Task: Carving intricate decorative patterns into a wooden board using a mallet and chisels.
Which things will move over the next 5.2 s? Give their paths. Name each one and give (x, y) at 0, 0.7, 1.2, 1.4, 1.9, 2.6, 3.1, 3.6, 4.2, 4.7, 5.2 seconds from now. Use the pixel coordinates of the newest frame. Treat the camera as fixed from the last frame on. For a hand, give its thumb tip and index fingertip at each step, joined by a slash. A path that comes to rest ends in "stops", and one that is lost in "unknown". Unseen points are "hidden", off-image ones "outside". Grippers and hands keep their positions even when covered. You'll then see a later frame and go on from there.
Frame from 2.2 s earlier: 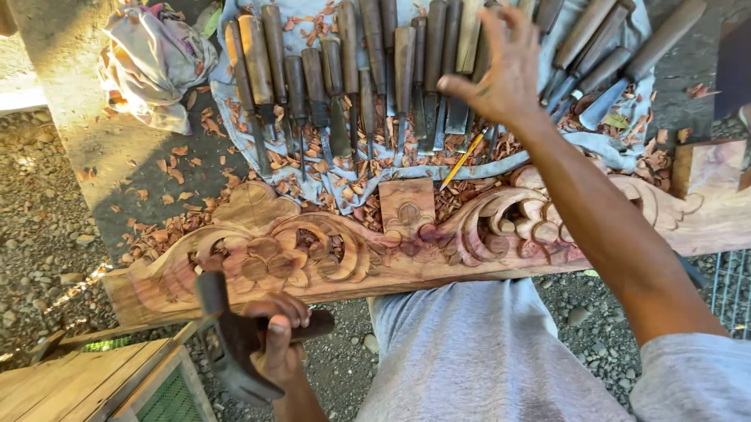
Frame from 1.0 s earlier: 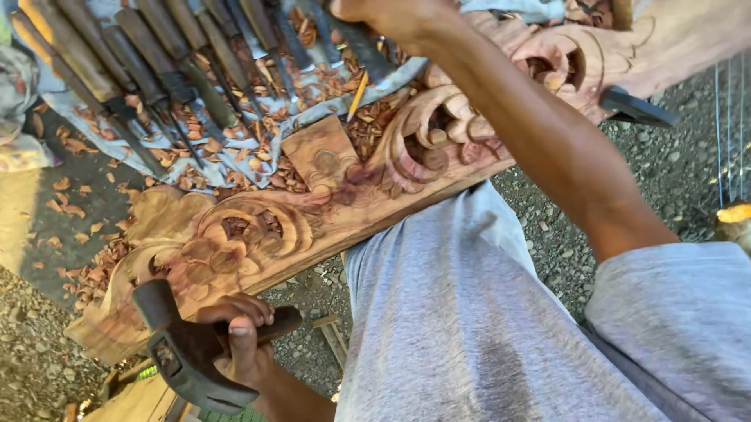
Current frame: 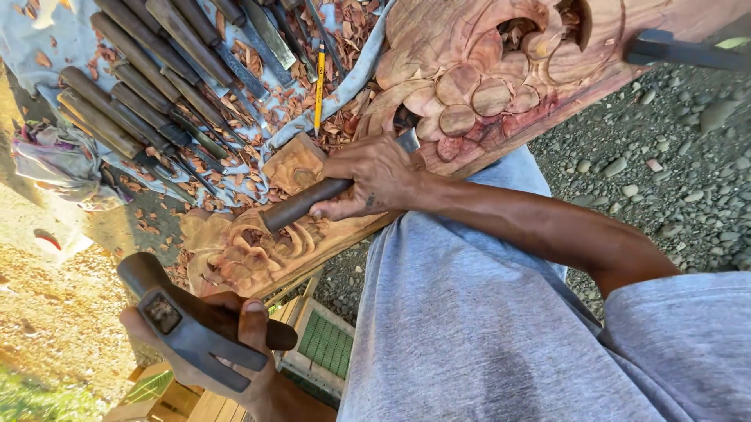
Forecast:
claw hammer with dark handle: (199, 328) (211, 327) (215, 299) (233, 298) (263, 268) (224, 291) (251, 268) (286, 256) (307, 247) hidden hidden
wide chisel with dark wooden handle: (334, 185) (337, 185) (339, 187) (339, 191) (345, 192) (347, 182) (349, 177) (380, 233) (383, 266) (379, 213) (381, 211)
left hand: (251, 306)/(136, 320) (262, 303)/(154, 313) (247, 274)/(219, 267) (284, 271)/(237, 252) (275, 266)/(226, 250) (281, 281)/(267, 262) (288, 257)/(267, 243) (300, 256)/(248, 224) (325, 292)/(334, 263) (374, 234)/(381, 214) (374, 224)/(383, 206)
right hand: (320, 212)/(344, 182) (325, 212)/(347, 180) (328, 211)/(350, 183) (329, 213)/(344, 184) (338, 208)/(345, 178) (341, 211)/(350, 178) (345, 202)/(353, 171) (373, 263)/(384, 218) (379, 296)/(379, 240) (362, 250)/(371, 206) (365, 256)/(375, 211)

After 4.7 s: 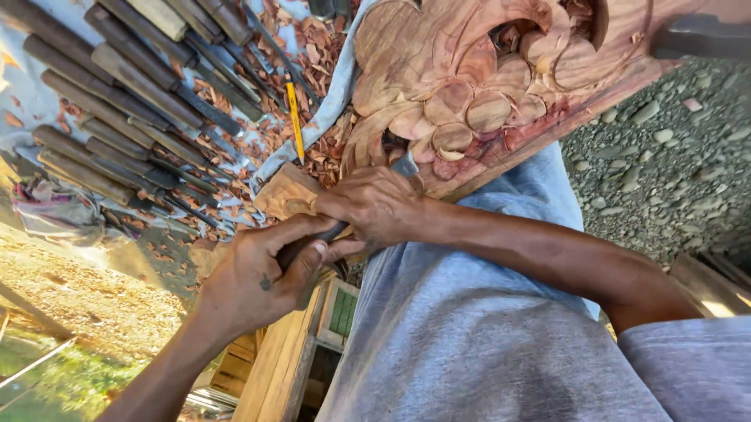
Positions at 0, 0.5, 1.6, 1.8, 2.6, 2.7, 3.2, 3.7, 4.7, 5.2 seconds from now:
wide chisel with dark wooden handle: (334, 226) (336, 225) (376, 283) (355, 268) (357, 259) (358, 257) (352, 254) (359, 247) (352, 237) (377, 297)
left hand: (324, 252)/(332, 229) (321, 243)/(330, 222) (358, 335)/(365, 295) (344, 307)/(341, 276) (347, 293)/(344, 263) (346, 290)/(344, 260) (336, 279)/(339, 250) (336, 287)/(344, 250) (326, 257)/(342, 224) (332, 336)/(359, 298)
right hand: (328, 263)/(332, 217) (329, 270)/(336, 221) (368, 301)/(364, 270) (364, 290)/(350, 253) (373, 282)/(352, 239) (371, 282)/(351, 238) (359, 274)/(349, 232) (361, 266)/(354, 229) (344, 263)/(353, 218) (366, 315)/(361, 259)

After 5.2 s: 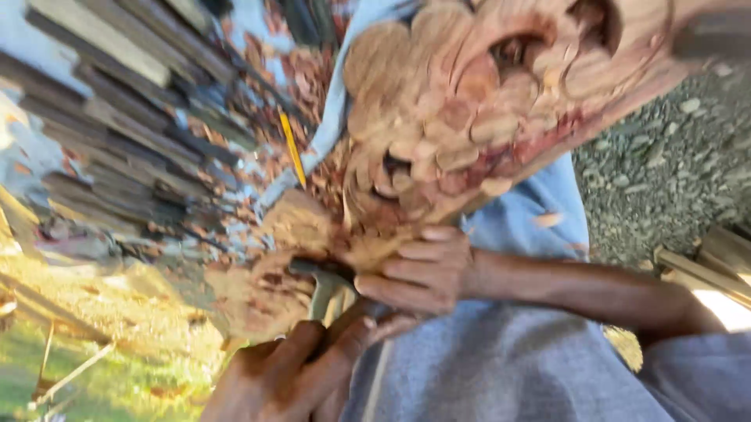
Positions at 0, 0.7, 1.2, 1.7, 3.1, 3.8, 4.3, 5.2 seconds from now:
wide chisel with dark wooden handle: (381, 311) (372, 263) (370, 257) (354, 210) (366, 264) (370, 261) (361, 249) (362, 298)
left hand: (337, 355)/(361, 315) (364, 300)/(360, 269) (354, 291)/(356, 261) (318, 242)/(344, 208) (356, 299)/(357, 273) (360, 304)/(362, 271) (339, 282)/(347, 245) (324, 351)/(349, 315)
right hand: (373, 327)/(362, 271) (378, 277)/(379, 247) (370, 268)/(385, 238) (345, 224)/(350, 189) (370, 295)/(371, 246) (374, 294)/(374, 242) (352, 279)/(361, 226) (351, 318)/(346, 266)

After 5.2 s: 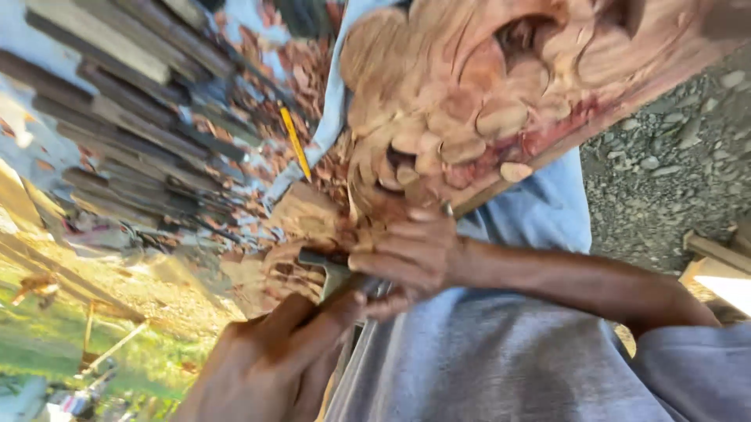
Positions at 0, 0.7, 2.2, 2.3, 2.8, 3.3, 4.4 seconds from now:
wide chisel with dark wooden handle: (373, 285) (366, 253) (351, 254) (350, 256) (363, 261) (365, 268) (357, 254)
left hand: (333, 339)/(359, 302) (348, 290)/(352, 257) (331, 282)/(337, 252) (333, 282)/(337, 253) (344, 289)/(350, 257) (347, 297)/(353, 264) (337, 294)/(340, 264)
right hand: (362, 305)/(357, 251) (367, 289)/(374, 235) (349, 292)/(350, 236) (350, 292)/(353, 237) (363, 293)/(370, 242) (363, 296)/(367, 246) (364, 285)/(365, 231)

